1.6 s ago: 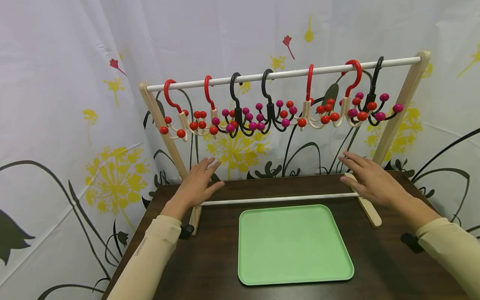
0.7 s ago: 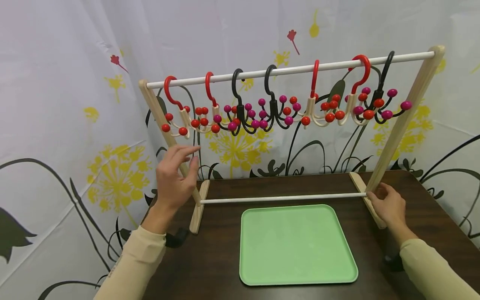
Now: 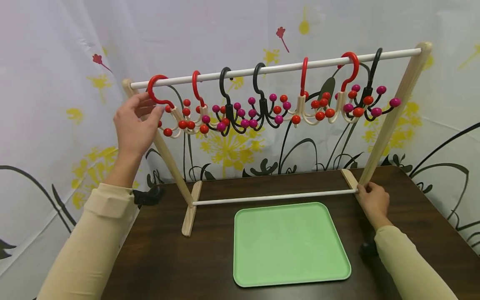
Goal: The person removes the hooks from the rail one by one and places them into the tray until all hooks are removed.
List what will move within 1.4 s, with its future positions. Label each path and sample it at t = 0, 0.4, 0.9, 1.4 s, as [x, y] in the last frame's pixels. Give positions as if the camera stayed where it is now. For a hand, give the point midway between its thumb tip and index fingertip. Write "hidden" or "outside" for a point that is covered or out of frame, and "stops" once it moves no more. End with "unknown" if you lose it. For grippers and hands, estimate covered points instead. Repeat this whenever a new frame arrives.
red and cream hook with red balls: [176, 114] [172, 115] [161, 107] [152, 101]
left hand: [152, 99] [156, 99] [142, 87] [132, 81]

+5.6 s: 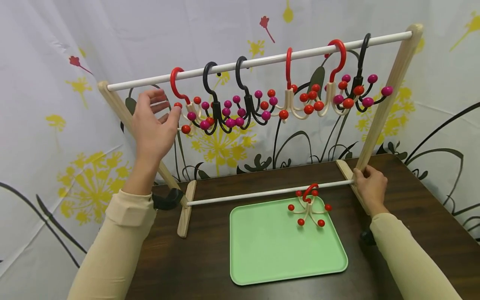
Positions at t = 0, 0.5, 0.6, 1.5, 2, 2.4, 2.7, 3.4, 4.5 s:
red and cream hook with red balls: [191, 110] [192, 110] [192, 110] [176, 103] [174, 109] [169, 114] [174, 130] [183, 133] [240, 188]
left hand: [164, 99] [181, 101] [182, 100] [169, 93] [165, 98] [159, 103] [160, 119] [170, 126] [228, 181]

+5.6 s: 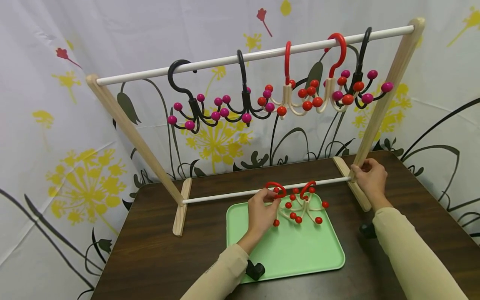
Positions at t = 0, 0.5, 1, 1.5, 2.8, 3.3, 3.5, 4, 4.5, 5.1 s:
black hook with magenta balls: [194, 106] [194, 106] [194, 106] [194, 106] [198, 106] [195, 105] [192, 103] [181, 103] [198, 144] [265, 214]
left hand: [269, 196] [275, 198] [273, 201] [243, 182] [191, 102] [189, 102] [185, 99] [175, 99] [190, 139] [259, 208]

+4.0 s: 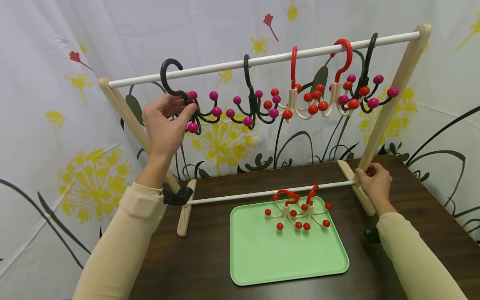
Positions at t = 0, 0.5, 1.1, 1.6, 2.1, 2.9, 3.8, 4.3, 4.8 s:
black hook with magenta balls: [190, 105] [204, 145] [269, 216] [313, 242] [323, 245] stops
left hand: [184, 101] [197, 141] [263, 210] [310, 242] [319, 243] [320, 241] [265, 182] [226, 93] [247, 101]

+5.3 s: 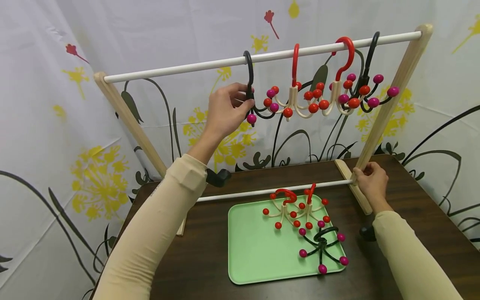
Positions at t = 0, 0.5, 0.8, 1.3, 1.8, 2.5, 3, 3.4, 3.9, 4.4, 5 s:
black hook with magenta balls: [250, 98] [238, 87] [229, 96] [244, 155] [265, 216] [290, 245] [295, 245] stops
left hand: [244, 97] [233, 87] [225, 96] [239, 156] [260, 214] [283, 243] [286, 246] [287, 244] [280, 238] [253, 163] [269, 80]

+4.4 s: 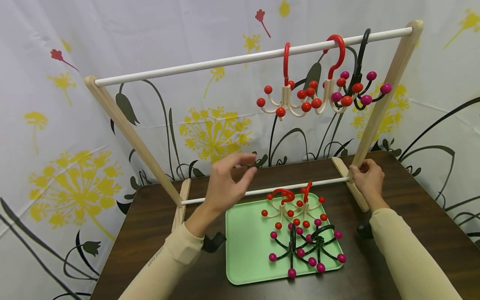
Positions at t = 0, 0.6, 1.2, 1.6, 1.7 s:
red and cream hook with red balls: [286, 92] [286, 92] [286, 91] [280, 90] [277, 87]
left hand: [247, 164] [261, 80] [281, 89] [273, 85] [271, 82]

